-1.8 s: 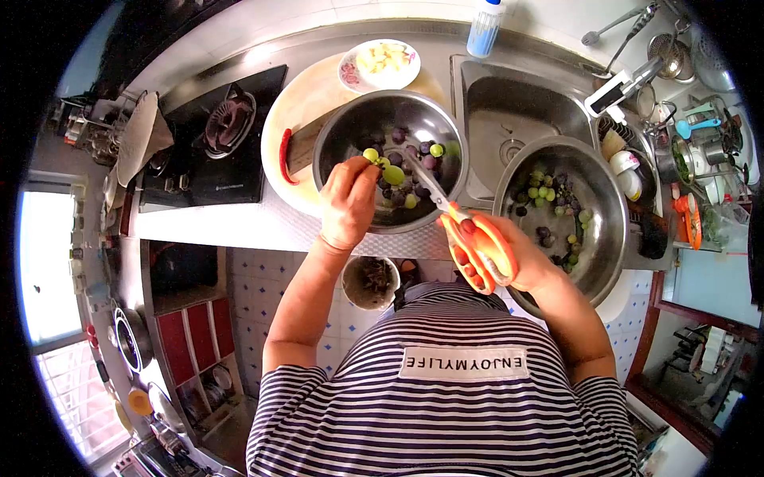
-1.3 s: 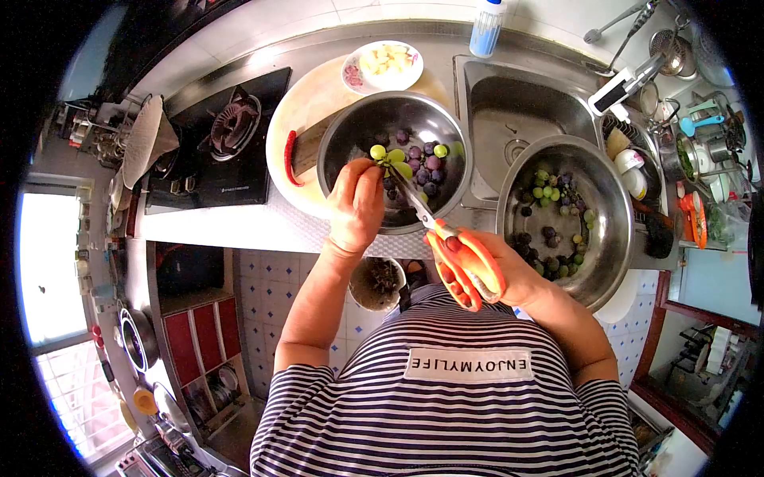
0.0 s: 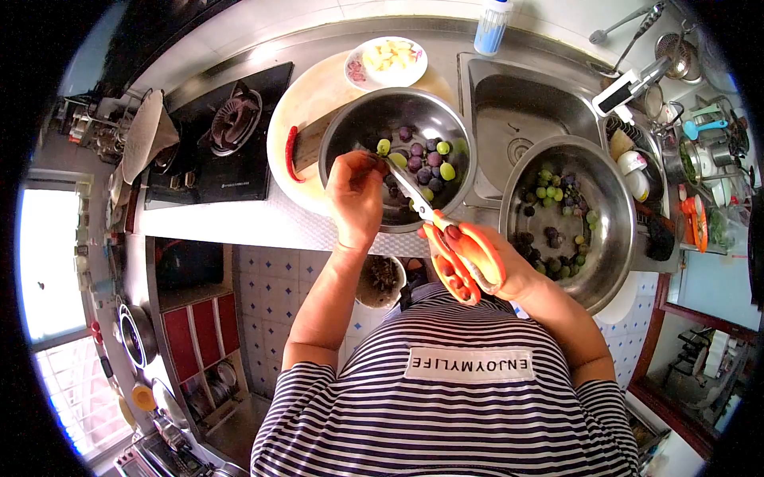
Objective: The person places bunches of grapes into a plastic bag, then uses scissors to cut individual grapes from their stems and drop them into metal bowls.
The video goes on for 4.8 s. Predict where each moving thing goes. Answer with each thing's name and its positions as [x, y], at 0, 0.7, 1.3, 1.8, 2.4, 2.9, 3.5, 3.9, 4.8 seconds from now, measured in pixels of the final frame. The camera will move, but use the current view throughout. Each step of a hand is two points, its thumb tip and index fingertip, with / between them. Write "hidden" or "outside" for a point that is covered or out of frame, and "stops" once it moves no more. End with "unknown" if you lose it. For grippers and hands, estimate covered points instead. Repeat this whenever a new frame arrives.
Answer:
orange-handled scissors: [438, 222] [436, 225] [436, 221] [462, 223] [620, 237] [617, 278] [522, 258] [461, 254] [448, 242]
small sprig of green grapes: [388, 156] [381, 155] [391, 161] [327, 260] hidden hidden hidden hidden hidden
bunch of green grapes: [548, 187] [548, 187] [548, 187] [548, 187] [548, 187] [554, 194] [476, 165] [399, 182] [386, 179]
left hand: [373, 172]/[370, 160] [376, 163]/[367, 161] [376, 169]/[369, 167] [323, 268]/[321, 256] [466, 270]/[474, 260] [558, 180]/[555, 174] [457, 181]/[459, 170] [382, 191]/[385, 181] [369, 187]/[375, 178]
right hand: [456, 230]/[428, 234] [447, 242]/[432, 242] [450, 231]/[427, 238] [475, 236]/[452, 236] [614, 263]/[605, 234] [619, 290]/[606, 277] [540, 285]/[511, 262] [474, 288]/[459, 254] [455, 267]/[445, 241]

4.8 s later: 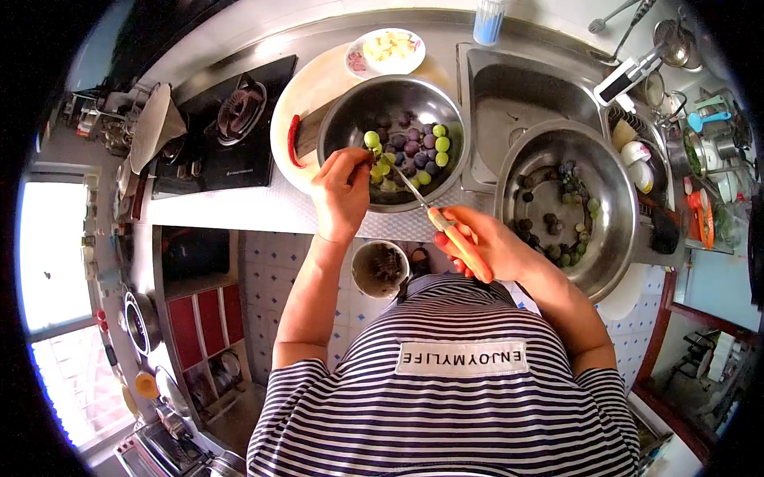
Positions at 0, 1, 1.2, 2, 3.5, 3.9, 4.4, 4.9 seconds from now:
orange-handled scissors: [438, 218] [443, 210] [442, 206] [439, 205] [439, 212] [441, 214] [438, 205] [444, 202]
right hand: [445, 243]/[436, 218] [455, 221]/[441, 226] [450, 220]/[442, 227] [455, 213]/[438, 223] [447, 228]/[440, 221] [447, 230]/[443, 232] [452, 211]/[430, 224] [458, 213]/[444, 224]

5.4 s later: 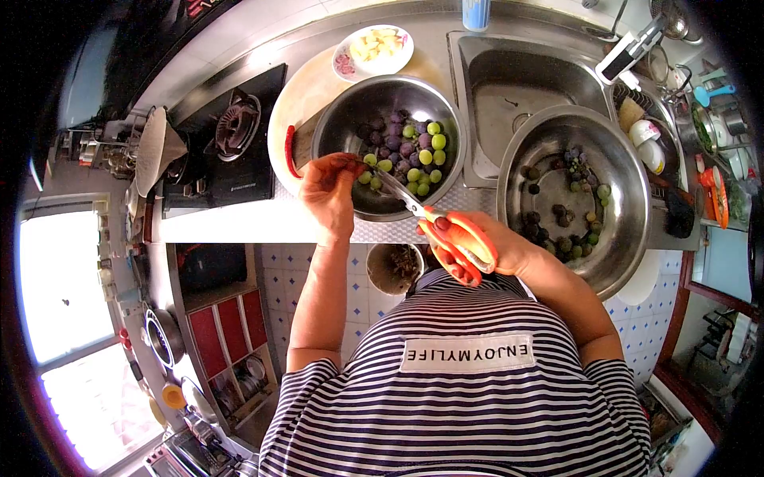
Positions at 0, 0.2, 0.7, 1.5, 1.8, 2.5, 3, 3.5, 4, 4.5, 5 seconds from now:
orange-handled scissors: [427, 216] [426, 216] [435, 210] [425, 224] [432, 218] [637, 215] [639, 255] [633, 249] [617, 239] [494, 221] [440, 215]
bunch of green grapes: [370, 168] [369, 168] [365, 169] [361, 177] [344, 184] hidden hidden hidden hidden hidden hidden
bunch of mostly purple grapes: [577, 165] [577, 165] [577, 165] [577, 165] [577, 165] [577, 165] [583, 170] [555, 166] [544, 168] [416, 158] [378, 153]
left hand: [347, 168]/[346, 163] [347, 168]/[344, 162] [342, 166]/[334, 162] [348, 174]/[340, 170] [332, 188]/[324, 184] [459, 273]/[465, 259] [584, 174]/[597, 169] [558, 163]/[557, 155] [553, 166]/[559, 155] [400, 162]/[414, 137] [350, 164]/[357, 132]
right hand: [446, 229]/[427, 236] [440, 236]/[431, 245] [448, 221]/[432, 230] [440, 232]/[428, 245] [446, 233]/[439, 236] [646, 229]/[629, 207] [644, 267]/[635, 252] [630, 268]/[624, 251] [620, 252]/[604, 239] [518, 252]/[486, 231] [456, 254]/[442, 218]

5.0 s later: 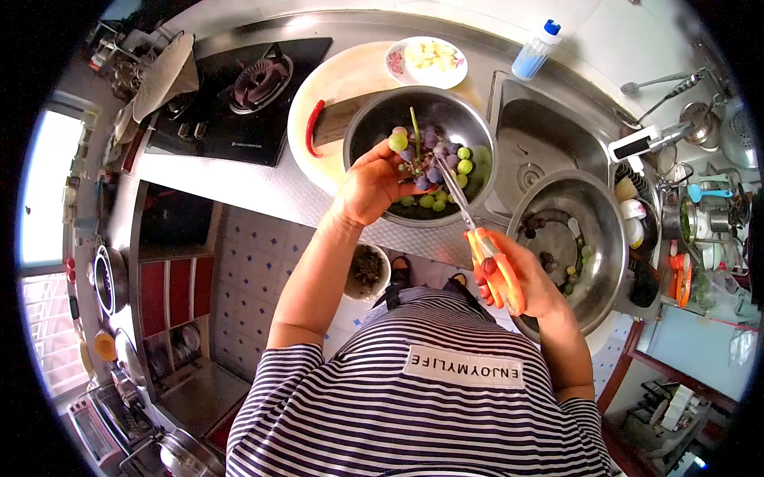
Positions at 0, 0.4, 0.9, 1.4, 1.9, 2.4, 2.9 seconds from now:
orange-handled scissors: [475, 235] [464, 225] [455, 215] [445, 210] [462, 222] [466, 225] [469, 231]
bunch of mostly purple grapes: [419, 159] [411, 154] [399, 150] [402, 154] [399, 155] [410, 166] [408, 168]
left hand: [400, 160]/[416, 133] [413, 166]/[412, 137] [395, 153]/[397, 128] [401, 157]/[401, 132] [389, 145]/[402, 136] [406, 163]/[414, 159] [403, 169]/[414, 160]
right hand: [483, 273]/[473, 238] [476, 257]/[462, 231] [473, 230]/[451, 226] [450, 223]/[434, 225] [470, 242]/[460, 244] [469, 249]/[463, 247] [477, 249]/[469, 252]

